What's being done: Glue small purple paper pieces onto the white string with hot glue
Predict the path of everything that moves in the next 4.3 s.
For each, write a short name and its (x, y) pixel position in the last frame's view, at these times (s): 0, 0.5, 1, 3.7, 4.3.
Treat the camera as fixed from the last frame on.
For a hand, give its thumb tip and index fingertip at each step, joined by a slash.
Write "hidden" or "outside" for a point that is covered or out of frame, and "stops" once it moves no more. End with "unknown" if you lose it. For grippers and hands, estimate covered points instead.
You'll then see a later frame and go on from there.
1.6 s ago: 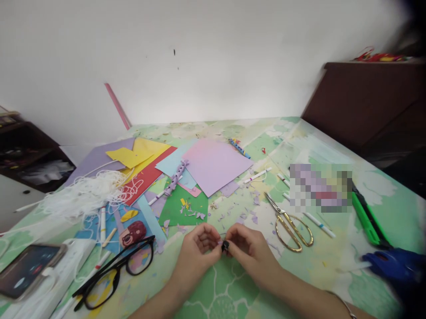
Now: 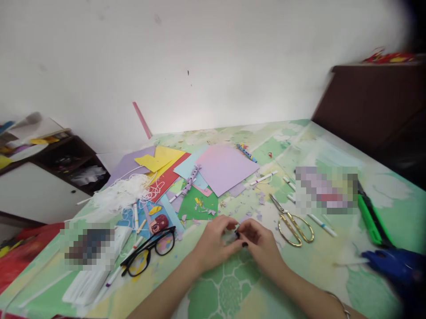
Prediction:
small purple paper piece: (223, 224) (224, 218) (225, 213) hidden hidden
left hand: (240, 239)/(239, 229) (233, 225)/(235, 227) (226, 213)/(225, 213) (238, 239)/(243, 246) (234, 231)/(241, 234)
right hand: (239, 235)/(240, 235) (255, 210)/(251, 209) (257, 183)/(257, 179) (283, 205)/(275, 202) (268, 201)/(264, 200)

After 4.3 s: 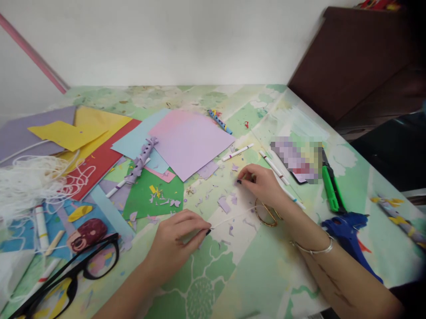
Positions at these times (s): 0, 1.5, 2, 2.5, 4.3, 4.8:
blue hot glue gun: (347, 230) hidden hidden (304, 250) (288, 269) (288, 269)
left hand: (204, 228)/(213, 231) (206, 228)/(213, 229) (203, 228)/(210, 230) (206, 247)/(213, 245) (204, 250)/(212, 253) (204, 253)/(212, 254)

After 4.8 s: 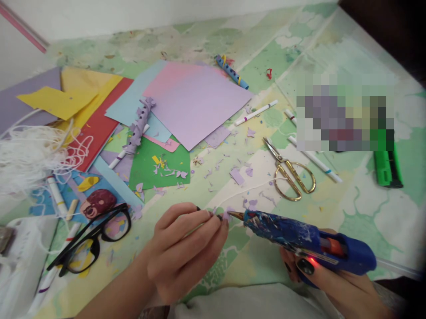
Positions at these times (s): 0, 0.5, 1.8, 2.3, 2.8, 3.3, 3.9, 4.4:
blue hot glue gun: (310, 244) (310, 244) hidden hidden (384, 205) stops
small purple paper piece: (226, 215) (225, 215) (225, 212) (216, 205) (224, 208) stops
short white string: (243, 192) (243, 192) (243, 192) (243, 192) (243, 192) (229, 198) (234, 198) (233, 198)
left hand: (215, 228)/(225, 229) (217, 230)/(225, 229) (219, 227)/(223, 226) (210, 200)/(217, 205) (216, 204)/(219, 204) (216, 203)/(219, 207) (219, 205)/(223, 208) (216, 205)/(226, 209)

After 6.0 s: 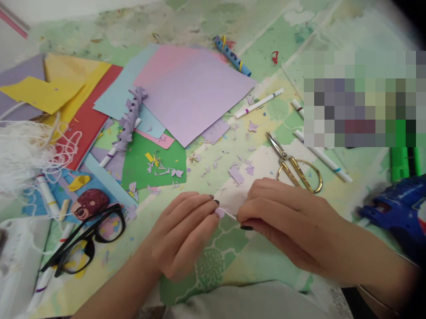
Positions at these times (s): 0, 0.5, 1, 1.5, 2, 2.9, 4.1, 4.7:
small purple paper piece: (220, 212) (220, 203) (224, 202) (222, 201) (226, 203) (228, 209) (225, 204) (225, 204)
short white string: (229, 214) (231, 201) (232, 202) (230, 203) (230, 201) (230, 203) (235, 199) (236, 198)
left hand: (213, 227)/(221, 224) (216, 222)/(222, 220) (224, 213)/(228, 209) (226, 205)/(227, 202) (226, 204)/(226, 206) (222, 206)/(222, 212) (228, 209)/(224, 212) (227, 208)/(226, 210)
right hand: (253, 220)/(244, 229) (247, 199)/(242, 199) (234, 207)/(228, 204) (227, 208)/(228, 205) (228, 207)/(231, 205) (235, 204)/(232, 208) (234, 206)/(229, 203) (231, 203)/(228, 204)

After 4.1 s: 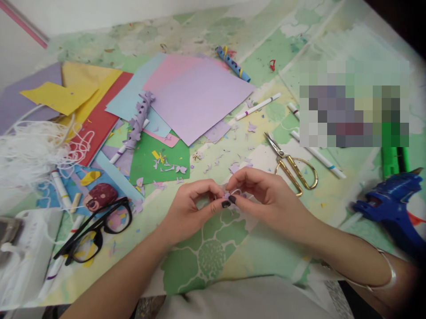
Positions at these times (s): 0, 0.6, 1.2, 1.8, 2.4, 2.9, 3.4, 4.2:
small purple paper piece: (226, 196) (226, 195) (220, 199) (207, 195) (215, 209) (205, 228) (157, 211) (215, 178)
short white string: (235, 191) (236, 190) (234, 189) (226, 185) (221, 200) (231, 195) (166, 190) (215, 168)
left hand: (228, 200)/(225, 204) (228, 200)/(227, 201) (223, 200)/(219, 202) (208, 197)/(208, 199) (215, 211)/(214, 212) (207, 238)/(208, 232) (155, 213)/(160, 211) (218, 178)/(217, 177)
right hand: (234, 197)/(229, 194) (231, 194)/(229, 195) (251, 183)/(250, 178) (281, 146)/(277, 143) (238, 181)/(223, 186) (256, 158)/(250, 159) (279, 145)/(277, 138) (299, 180)/(288, 174)

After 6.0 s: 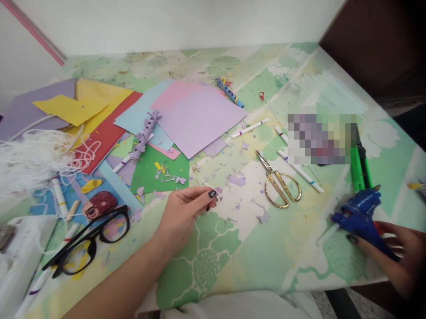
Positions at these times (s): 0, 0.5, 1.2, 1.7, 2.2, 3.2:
left hand: (217, 193)/(216, 193) (215, 193)/(214, 196) (212, 201)/(215, 209) stops

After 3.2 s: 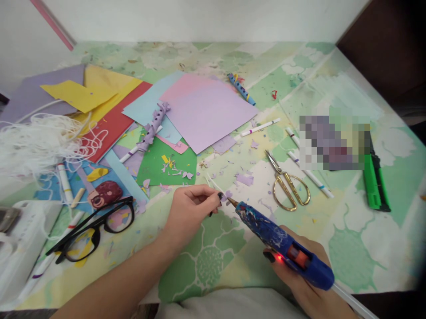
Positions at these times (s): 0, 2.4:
blue hot glue gun: (283, 243) (396, 227)
left hand: (219, 197)/(222, 206) (222, 196)/(222, 197)
right hand: (268, 247)/(273, 259) (381, 231)/(404, 224)

